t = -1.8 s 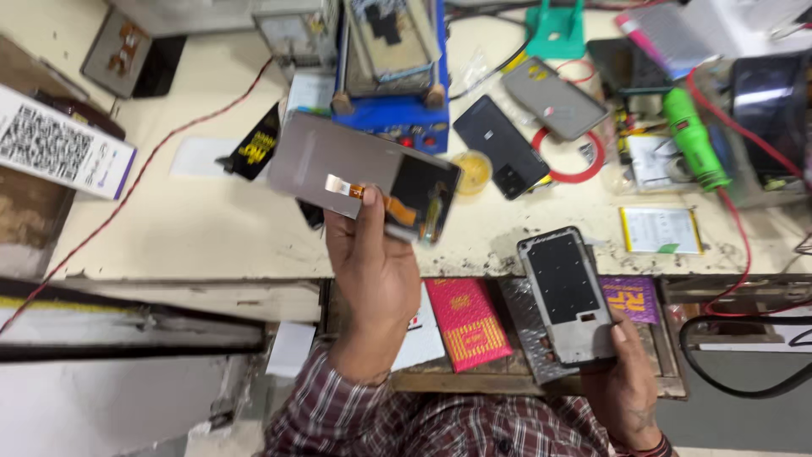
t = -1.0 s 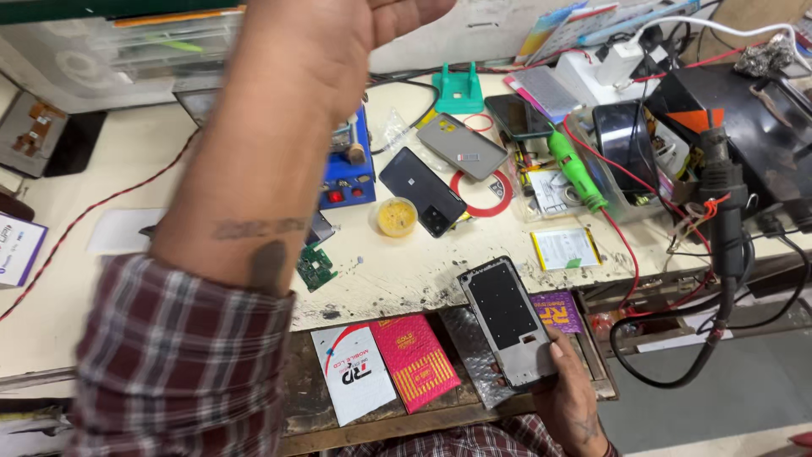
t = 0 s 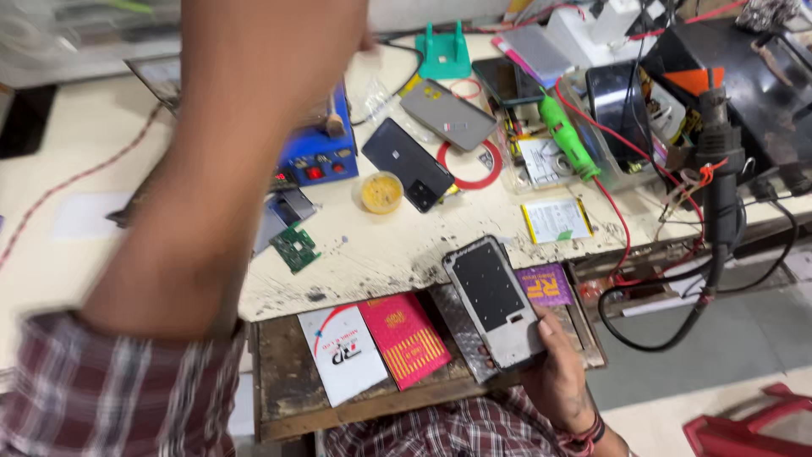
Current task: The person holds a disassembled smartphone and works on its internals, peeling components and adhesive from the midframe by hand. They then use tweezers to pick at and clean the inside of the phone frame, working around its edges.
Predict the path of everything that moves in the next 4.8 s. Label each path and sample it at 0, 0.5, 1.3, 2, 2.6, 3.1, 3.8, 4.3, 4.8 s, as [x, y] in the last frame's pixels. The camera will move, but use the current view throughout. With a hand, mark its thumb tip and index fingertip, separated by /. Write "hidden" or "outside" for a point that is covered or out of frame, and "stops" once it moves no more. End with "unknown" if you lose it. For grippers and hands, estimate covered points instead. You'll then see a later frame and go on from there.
smartphone midframe, silver and black: [495, 305] [432, 318] [422, 340] [438, 348] [461, 377] [490, 368] [483, 363] [467, 329] [500, 381]
metal tweezers: [247, 236] [247, 236] [247, 236] [247, 236] [247, 236] [247, 236] [435, 195] [574, 349] [585, 358]
left hand: outside [365, 298]/[419, 238] [364, 310]/[448, 274] [417, 330]/[478, 298] [444, 351]/[497, 322] [485, 332]/[518, 343] [466, 324]/[514, 303] [442, 310]/[458, 266] [454, 360]/[482, 332]
right hand: [546, 324]/[519, 301] [497, 321]/[453, 307] [580, 97]/[575, 92] [559, 300]/[549, 280] [545, 346]/[538, 330] [315, 253]/[289, 245] [456, 207]/[462, 155] [542, 346]/[547, 324] [558, 372]/[561, 354]

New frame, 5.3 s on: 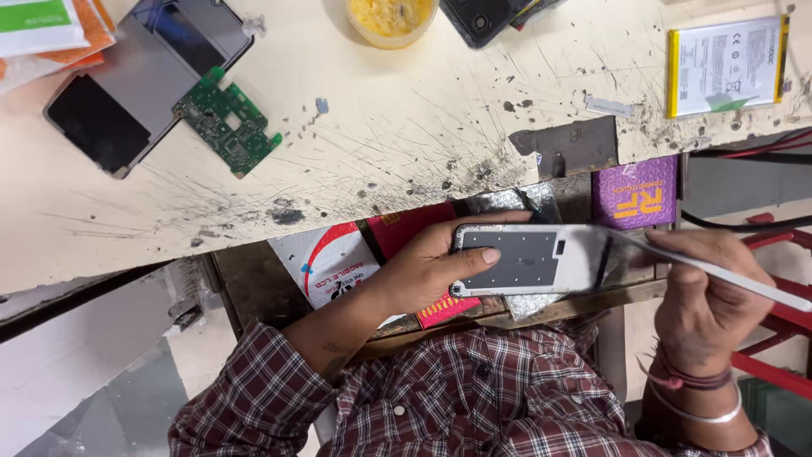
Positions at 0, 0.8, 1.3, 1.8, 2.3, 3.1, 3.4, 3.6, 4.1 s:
smartphone midframe, silver and black: [530, 259] [535, 257] [528, 263] [516, 266] [510, 267] stops
metal tweezers: [704, 268] [696, 256] [605, 276] [564, 275] [555, 276] [555, 268] stops
left hand: [496, 254]/[524, 219] [498, 254]/[525, 216] [503, 270]/[523, 227] [499, 278]/[520, 232] [493, 278]/[518, 234] [489, 272]/[508, 232] stops
right hand: [682, 260]/[661, 239] [637, 241]/[668, 235] [547, 278]/[560, 266] [504, 267]/[518, 267] [499, 270]/[512, 267] [503, 259]/[513, 257] [503, 255]/[514, 254] stops

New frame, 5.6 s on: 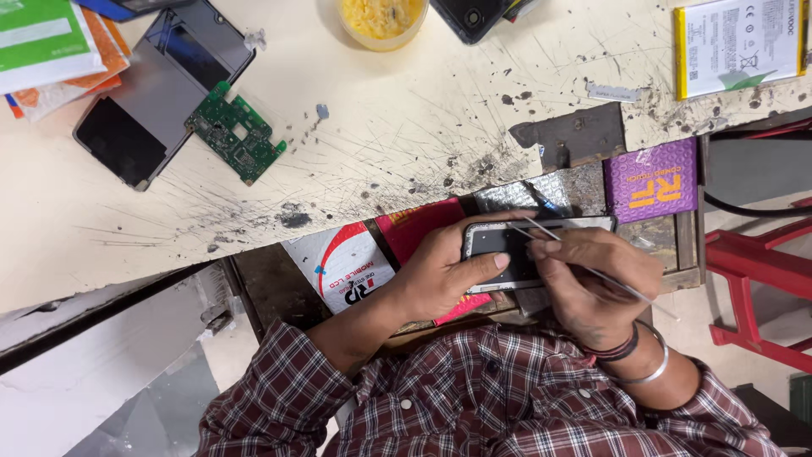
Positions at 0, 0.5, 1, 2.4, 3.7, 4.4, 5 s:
smartphone midframe, silver and black: [533, 254] [539, 253] [541, 254] [528, 242] [533, 230] [534, 225] [543, 217]
metal tweezers: [594, 269] [617, 270] [584, 291] [610, 259] [660, 222] [638, 229] [532, 310]
left hand: [505, 260]/[525, 219] [509, 263]/[528, 220] [516, 272]/[533, 221] [501, 255]/[519, 211] [505, 255]/[520, 207] [504, 253]/[520, 204] [519, 259]/[527, 197]
right hand: [541, 247]/[557, 249] [560, 246]/[576, 250] [532, 273]/[545, 269] [574, 219]/[593, 239] [617, 196]/[644, 203] [588, 196]/[605, 211] [490, 268]/[505, 280]

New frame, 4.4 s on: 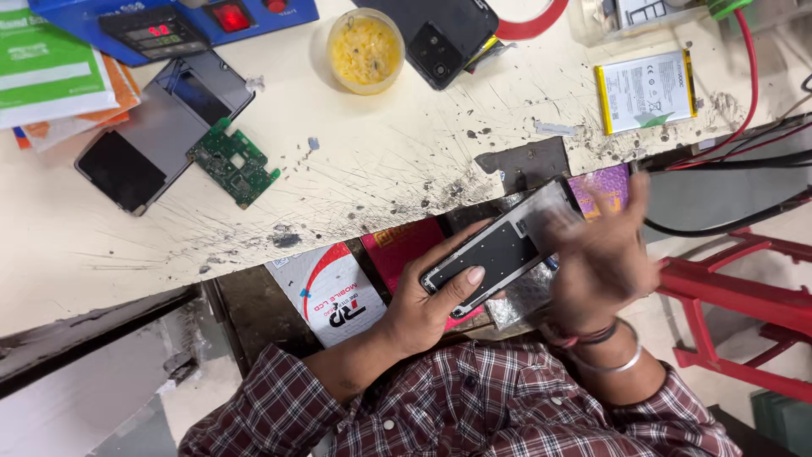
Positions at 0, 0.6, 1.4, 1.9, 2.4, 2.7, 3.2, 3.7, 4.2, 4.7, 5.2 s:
smartphone midframe, silver and black: [501, 249] [509, 241] [516, 244] [509, 250] [515, 295] [488, 306] [480, 298] [476, 300] stops
metal tweezers: [590, 248] [505, 326] [524, 310] [643, 248] [595, 263] [543, 286] [555, 290] [544, 284] [567, 284] [558, 276] [567, 283]
left hand: [476, 275]/[487, 231] [490, 280]/[493, 224] [487, 281]/[497, 232] [486, 278]/[493, 228] [487, 292]/[497, 240] [481, 270]/[486, 256] [465, 265]/[469, 246] [462, 269]/[464, 250] [456, 272]/[458, 253] stops
right hand: [546, 221]/[561, 233] [464, 289]/[478, 299] [470, 292]/[481, 296] [600, 205]/[626, 215] [541, 244]/[556, 244] [486, 272]/[500, 268] [504, 257]/[517, 262] [498, 259]/[512, 265] [519, 249]/[538, 256] [508, 249]/[522, 256] [516, 247]/[538, 256]

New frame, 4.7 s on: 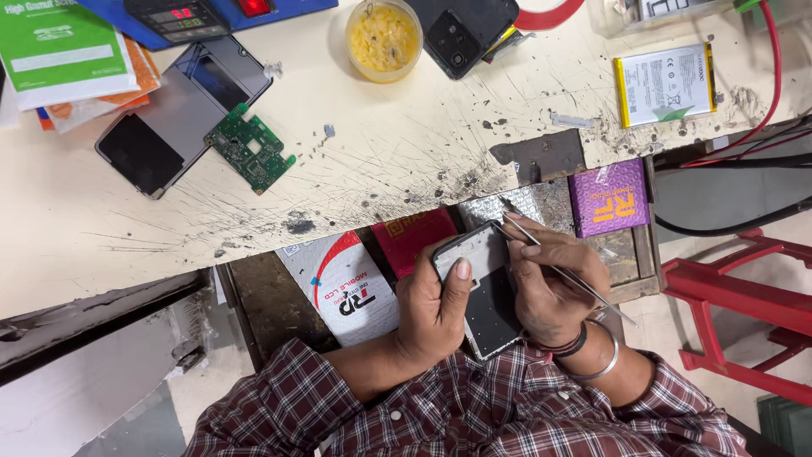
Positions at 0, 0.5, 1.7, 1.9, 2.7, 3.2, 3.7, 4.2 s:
smartphone midframe, silver and black: [482, 291] [482, 291] [483, 292] [485, 293] [467, 274] [456, 253] [512, 273] [517, 252]
metal tweezers: [568, 272] [577, 279] [580, 280] [580, 276] [579, 302] [582, 294] [635, 271] [614, 266]
left hand: [465, 264]/[468, 246] [466, 266]/[466, 249] [467, 264]/[468, 247] [469, 267]/[467, 249] [447, 259]/[446, 239] [424, 252]/[421, 229] [469, 259]/[493, 226] [489, 273]/[500, 230]
right hand: [517, 244]/[532, 251] [526, 243]/[548, 251] [525, 242]/[546, 250] [525, 240]/[547, 248] [513, 258]/[530, 269] [524, 258]/[540, 261] [566, 250]/[578, 256] [557, 237]/[580, 237]

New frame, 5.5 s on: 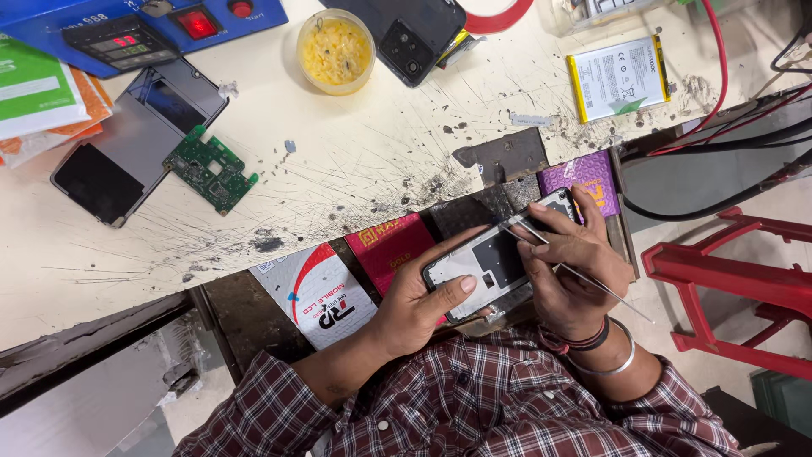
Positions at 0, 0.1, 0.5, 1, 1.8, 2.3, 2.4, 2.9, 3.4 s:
metal tweezers: [584, 273] [585, 272] [602, 265] [614, 254] [633, 249] [633, 249] [633, 254] [632, 249] [627, 248]
right hand: [525, 240]/[542, 252] [527, 238]/[544, 249] [537, 232]/[557, 240] [552, 222]/[572, 229] [574, 214]/[599, 222] [581, 208]/[610, 217] [581, 207]/[609, 217] [590, 212]/[620, 227] [576, 205]/[604, 217]

